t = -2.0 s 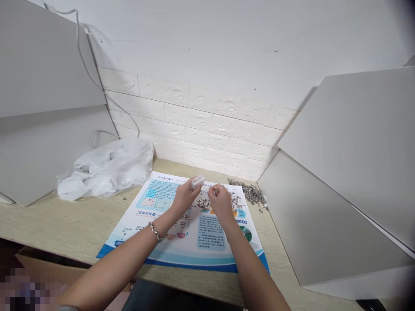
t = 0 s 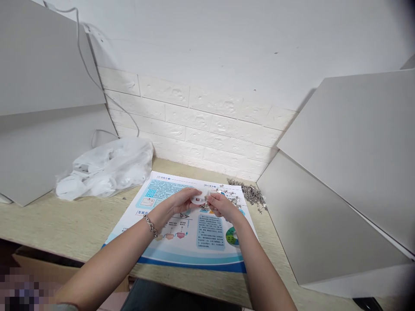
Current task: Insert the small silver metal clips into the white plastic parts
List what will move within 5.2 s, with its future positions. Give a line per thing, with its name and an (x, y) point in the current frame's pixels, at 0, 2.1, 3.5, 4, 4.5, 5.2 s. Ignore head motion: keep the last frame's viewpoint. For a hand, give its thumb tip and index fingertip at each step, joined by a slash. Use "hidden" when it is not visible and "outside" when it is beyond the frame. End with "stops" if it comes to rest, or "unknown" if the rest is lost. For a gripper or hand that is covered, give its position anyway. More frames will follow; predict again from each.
round white plastic part: (198, 200) (204, 191) (194, 186) (204, 195) stops
left hand: (203, 194)/(203, 195) (204, 190)/(204, 183) (195, 181)/(196, 181) (202, 192)/(209, 188) stops

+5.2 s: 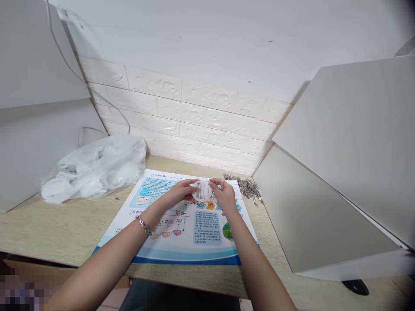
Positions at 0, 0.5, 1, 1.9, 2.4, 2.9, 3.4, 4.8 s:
round white plastic part: (202, 190) (200, 189) (204, 187) (203, 185) (201, 181) (203, 187) (202, 183) (209, 192)
left hand: (199, 190)/(204, 183) (198, 188)/(202, 182) (199, 188)/(201, 178) (197, 185)/(199, 176) (198, 186)/(198, 175) (199, 191)/(201, 178) (201, 190)/(198, 183) (202, 203)/(201, 172)
right hand: (211, 183)/(210, 182) (219, 184)/(216, 184) (215, 193)/(214, 199) (213, 195)/(213, 201) (212, 186)/(211, 194) (211, 184)/(210, 187) (209, 186)/(212, 189) (216, 180)/(214, 185)

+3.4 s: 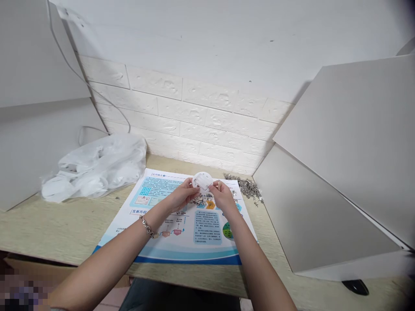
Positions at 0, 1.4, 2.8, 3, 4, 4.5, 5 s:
round white plastic part: (202, 182) (209, 191) (197, 184) stops
left hand: (202, 189)/(198, 183) (202, 202)/(201, 171) (201, 191)/(196, 189) (200, 191)/(195, 190) (200, 189)/(195, 189) stops
right hand: (209, 185)/(212, 189) (216, 180)/(214, 185) (206, 190)/(203, 190) (206, 190)/(204, 192) (207, 189)/(205, 187) stops

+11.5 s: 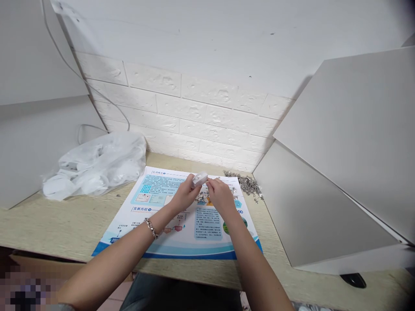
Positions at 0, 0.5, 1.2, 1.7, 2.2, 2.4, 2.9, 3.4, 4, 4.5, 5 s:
left hand: (201, 185)/(195, 187) (201, 186)/(195, 187) (201, 186)/(195, 188) (201, 186)/(196, 188) (201, 188)/(198, 189) (202, 189)/(198, 190) (201, 188)/(197, 189) (201, 188)/(197, 189) (200, 187)/(195, 188) (202, 185)/(200, 182) (199, 184)/(201, 176)

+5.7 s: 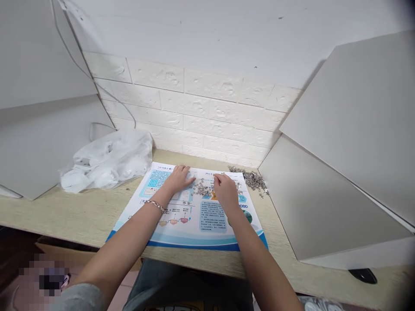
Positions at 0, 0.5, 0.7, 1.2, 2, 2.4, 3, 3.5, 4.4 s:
round white plastic part: (189, 176) (188, 177) (188, 177) (201, 176) (196, 176) (196, 176) (185, 174) (183, 179) (184, 179)
left hand: (194, 178)/(190, 169) (192, 178)/(188, 168) (192, 178)/(188, 170) (198, 171)/(204, 165) (190, 167)/(206, 168) (192, 167)/(205, 169) (192, 182)/(186, 161) (182, 174)/(183, 178) (181, 174)/(178, 180)
right hand: (216, 178)/(211, 177) (216, 179)/(210, 179) (215, 179)/(210, 178) (207, 177)/(209, 171) (206, 179)/(204, 177) (205, 180)/(202, 179) (188, 169)/(187, 173) (188, 172)/(190, 178) (188, 172)/(188, 179)

